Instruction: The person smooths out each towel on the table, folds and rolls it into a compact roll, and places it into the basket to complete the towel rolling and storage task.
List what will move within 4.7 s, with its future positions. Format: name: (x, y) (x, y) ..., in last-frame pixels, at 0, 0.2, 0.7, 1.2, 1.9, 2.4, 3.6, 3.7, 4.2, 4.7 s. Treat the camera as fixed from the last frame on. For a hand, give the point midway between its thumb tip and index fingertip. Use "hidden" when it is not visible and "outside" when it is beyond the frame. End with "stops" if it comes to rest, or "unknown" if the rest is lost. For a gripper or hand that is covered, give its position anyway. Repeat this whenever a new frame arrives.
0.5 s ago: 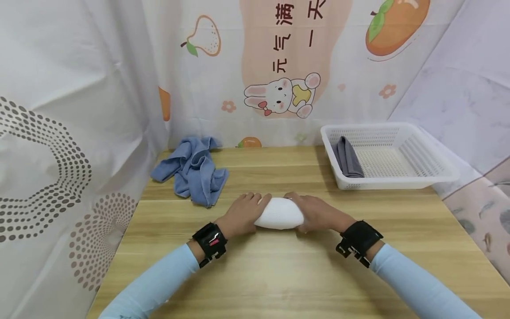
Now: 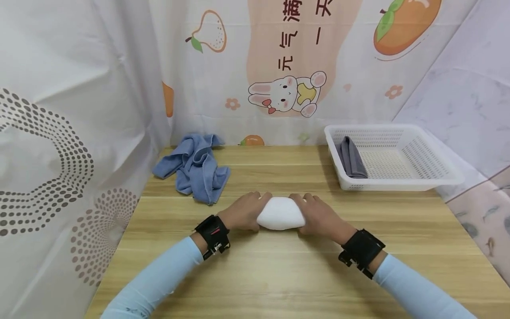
white towel: (280, 214) (280, 214) (280, 213) (291, 195) (365, 145) (373, 138) (368, 128) (369, 128) (377, 127) (382, 127)
left hand: (268, 216) (267, 217) (267, 217) (264, 199) (353, 186) (363, 184) (358, 184) (358, 184) (358, 186) (360, 189)
right hand: (300, 216) (301, 215) (301, 214) (318, 201) (393, 166) (402, 160) (394, 149) (396, 148) (402, 148) (406, 146)

